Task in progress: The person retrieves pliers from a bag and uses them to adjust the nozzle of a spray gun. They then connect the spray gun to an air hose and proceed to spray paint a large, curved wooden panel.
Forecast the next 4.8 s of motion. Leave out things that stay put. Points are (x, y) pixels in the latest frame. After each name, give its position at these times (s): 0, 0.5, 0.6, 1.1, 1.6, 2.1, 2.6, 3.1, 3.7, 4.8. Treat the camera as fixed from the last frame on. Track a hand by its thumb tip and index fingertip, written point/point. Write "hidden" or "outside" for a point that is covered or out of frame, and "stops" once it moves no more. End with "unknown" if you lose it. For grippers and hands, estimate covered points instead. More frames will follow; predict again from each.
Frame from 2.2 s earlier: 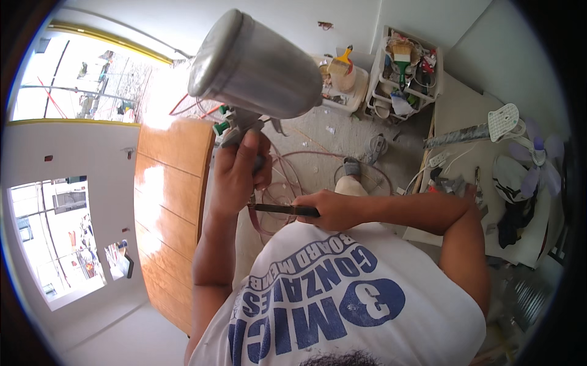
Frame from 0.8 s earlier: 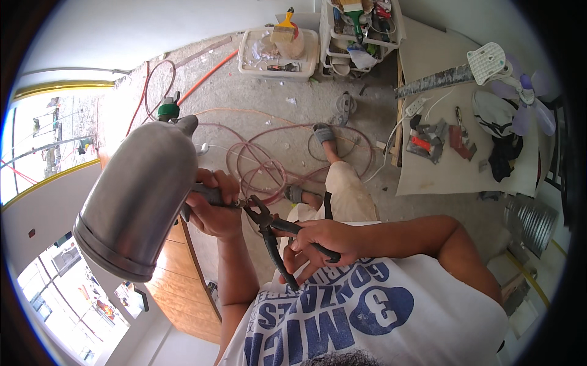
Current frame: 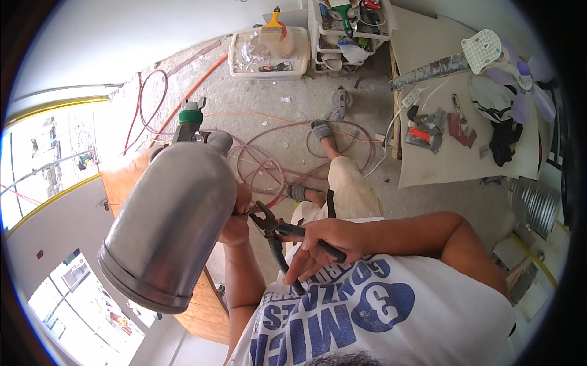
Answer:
silver spray gun with paint cup: (183, 192) (181, 195) (179, 196) (167, 205) (169, 206) (164, 206) (126, 177) (155, 130) (140, 161) (130, 187)
black-handled pliers: (277, 232) (277, 229) (276, 229) (270, 232) (269, 234) (267, 234) (265, 226) (268, 173) (272, 213) (295, 246)
red air hose: (272, 200) (274, 199) (274, 200) (268, 196) (267, 196) (265, 196) (237, 194) (248, 237) (262, 262) (279, 269)
left hand: (205, 210)/(230, 195) (200, 206)/(228, 199) (198, 208)/(228, 199) (185, 223)/(212, 200) (186, 224)/(212, 201) (181, 225)/(209, 203) (146, 198)/(173, 177) (180, 162)/(187, 160) (166, 191)/(191, 188) (164, 219)/(184, 211)
right hand: (304, 245)/(279, 249) (302, 238)/(275, 247) (296, 238)/(278, 246) (302, 259)/(273, 250) (300, 263)/(270, 252) (294, 261)/(264, 252) (297, 258)/(265, 247) (282, 204)/(276, 194) (272, 244)/(271, 224) (289, 282)/(285, 255)

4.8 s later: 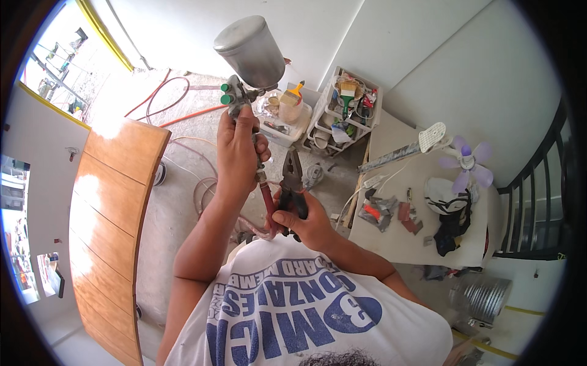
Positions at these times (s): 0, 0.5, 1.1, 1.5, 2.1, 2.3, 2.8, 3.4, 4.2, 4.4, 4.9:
silver spray gun with paint cup: (248, 81) (275, 81) (303, 86) (306, 83) (302, 78) (295, 77) (265, 62) (258, 54) (251, 48) stops
black-handled pliers: (293, 183) (307, 166) (319, 168) (323, 168) (319, 165) (321, 160) (304, 165) (291, 166) (278, 167) (276, 169) (285, 167)
red air hose: (270, 204) (274, 215) (280, 219) (287, 220) (284, 219) (288, 217) (280, 191) (271, 183) (259, 182) stops
left hand: (246, 108)/(252, 117) (264, 111)/(272, 124) (293, 112)/(299, 128) (294, 112)/(303, 117) (295, 115)/(294, 103) (295, 116)/(289, 103) (269, 97)/(268, 101) (258, 91)/(260, 95) (247, 85)/(254, 88) (249, 86)/(256, 89) (241, 89)/(255, 90)
right hand: (276, 213)/(276, 198) (279, 201)/(288, 183) (289, 202)/(299, 179) (292, 202)/(304, 182) (288, 199)/(300, 179) (292, 190)/(303, 173) (284, 196)/(284, 182) (273, 191)/(274, 178) (260, 191)/(261, 180) (258, 193)/(261, 183) (270, 189)/(268, 175)

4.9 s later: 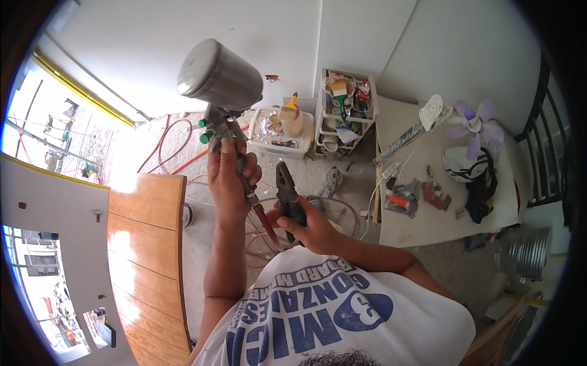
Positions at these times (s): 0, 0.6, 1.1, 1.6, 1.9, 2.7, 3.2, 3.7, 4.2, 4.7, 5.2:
silver spray gun with paint cup: (220, 102) (206, 104) (219, 101) (226, 119) (250, 133) (276, 187) (284, 192) (288, 189) (290, 199) (289, 204) (288, 206)
black-handled pliers: (288, 195) (273, 204) (277, 205) (294, 206) (290, 220) (295, 250) (297, 255) (296, 257) (297, 261) stops
red air hose: (265, 222) (262, 218) (261, 221) (250, 235) (259, 246) (277, 271) (281, 273) (276, 272) (275, 278) (273, 281) (270, 280)
left hand: (222, 142)/(236, 137) (209, 137)/(223, 128) (219, 135)/(233, 125) (224, 152)/(235, 144) (249, 168)/(251, 158) (280, 207)/(275, 198) (290, 214)/(281, 205) (289, 209)/(286, 203) (288, 225)/(289, 212) (291, 230)/(290, 215) (291, 234)/(289, 216)
right hand: (279, 220)/(275, 206) (264, 230)/(265, 215) (272, 230)/(268, 219) (303, 223)/(294, 204) (308, 230)/(287, 209) (313, 271)/(303, 257) (317, 272)/(304, 258) (312, 273)/(301, 255) (313, 273)/(298, 256) (311, 274)/(297, 260) (308, 276)/(296, 263)

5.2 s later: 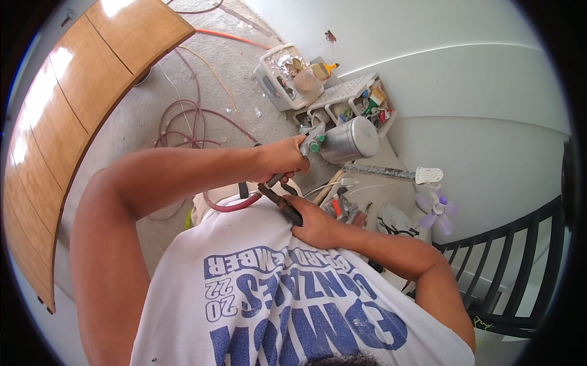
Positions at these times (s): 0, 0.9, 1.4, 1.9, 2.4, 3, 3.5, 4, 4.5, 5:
silver spray gun with paint cup: (327, 145) (336, 116) (346, 94) (343, 34) (368, 4) (374, 0) (365, 22) (389, 97) (389, 87) (402, 87)
black-handled pliers: (281, 203) (290, 186) (313, 177) (337, 156) (339, 137) (338, 146) (357, 137) (401, 116) (412, 116) (440, 117)
red air hose: (238, 206) (254, 186) (258, 172) (294, 146) (322, 136) (324, 136) (338, 152) (327, 179) (335, 169) (339, 170)
left hand: (309, 172)/(314, 154) (332, 136)/(321, 128) (339, 113)/(322, 112) (337, 59)/(327, 58) (364, 22)/(355, 30) (370, 9)/(360, 20) (358, 55)/(349, 49) (360, 139)/(361, 94) (345, 167)/(342, 166) (345, 177)/(343, 173)
right hand: (292, 226)/(282, 204) (308, 211)/(300, 180) (317, 205)/(315, 178) (327, 174)/(325, 158) (325, 158)/(322, 147) (327, 167)/(329, 150) (341, 147)/(345, 136) (371, 115)/(380, 112) (379, 106)/(396, 105) (400, 100)/(418, 101)

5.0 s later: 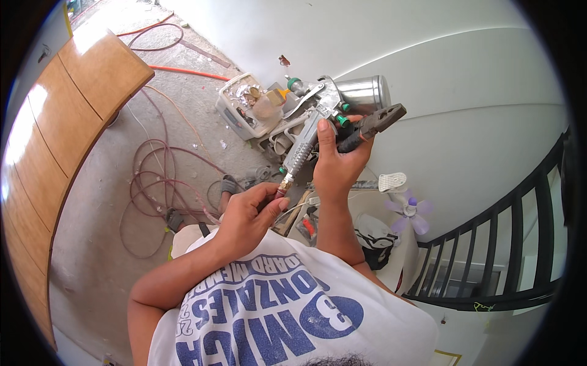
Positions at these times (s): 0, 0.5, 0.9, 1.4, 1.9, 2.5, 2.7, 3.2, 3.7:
silver spray gun with paint cup: (326, 108) (328, 110) (352, 114) (358, 112) (364, 118) (357, 114) (358, 114) (362, 116) (346, 112)
black-handled pliers: (369, 128) (370, 137) (394, 149) (399, 148) (402, 153) (394, 144) (394, 145) (396, 150) (378, 144)
red air hose: (279, 195) (275, 200) (289, 205) (296, 204) (291, 202) (295, 201) (291, 198) stops
left hand: (284, 200)/(285, 197) (281, 196)/(286, 202) (297, 209)/(289, 202) (299, 215)/(300, 207) (287, 205)/(296, 209) (295, 208)/(294, 206) (290, 202)/(294, 203) (291, 202)/(296, 200) (296, 203)/(295, 192)
right hand: (324, 121)/(345, 117) (322, 129)/(347, 123) (347, 136)/(372, 130) (352, 134)/(375, 129) (354, 137)/(380, 134) (352, 131)/(374, 129) (350, 131)/(374, 128) (351, 135)/(375, 131) (333, 133)/(356, 127)

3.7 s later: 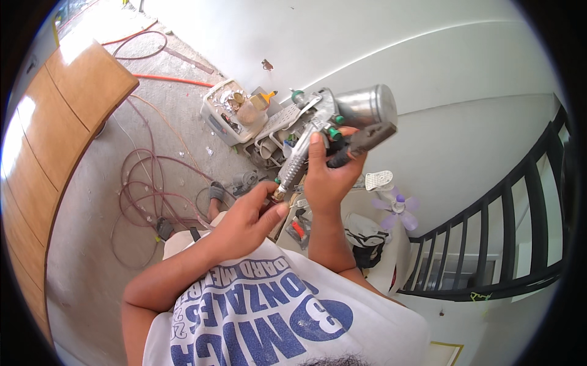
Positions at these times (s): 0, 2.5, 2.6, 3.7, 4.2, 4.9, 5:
silver spray gun with paint cup: (327, 114) (297, 178) (300, 172) (330, 185) (344, 194) (337, 204) (336, 205)
black-handled pliers: (360, 145) (345, 253) stops
red air hose: (273, 203) (273, 261) (275, 259) (307, 248) (315, 253) (317, 259) (315, 259)
left hand: (282, 206)/(281, 196) (296, 206)/(275, 201) (298, 206)/(276, 196) (327, 205)/(316, 213) (340, 212)/(325, 219) (335, 219)/(320, 226) (334, 220)/(320, 227)
right hand: (314, 136)/(338, 129) (300, 232)/(295, 231) (301, 234)/(295, 233) (308, 253)/(305, 251) (319, 259)/(311, 257) (319, 265)/(314, 261) (318, 265)/(312, 260)

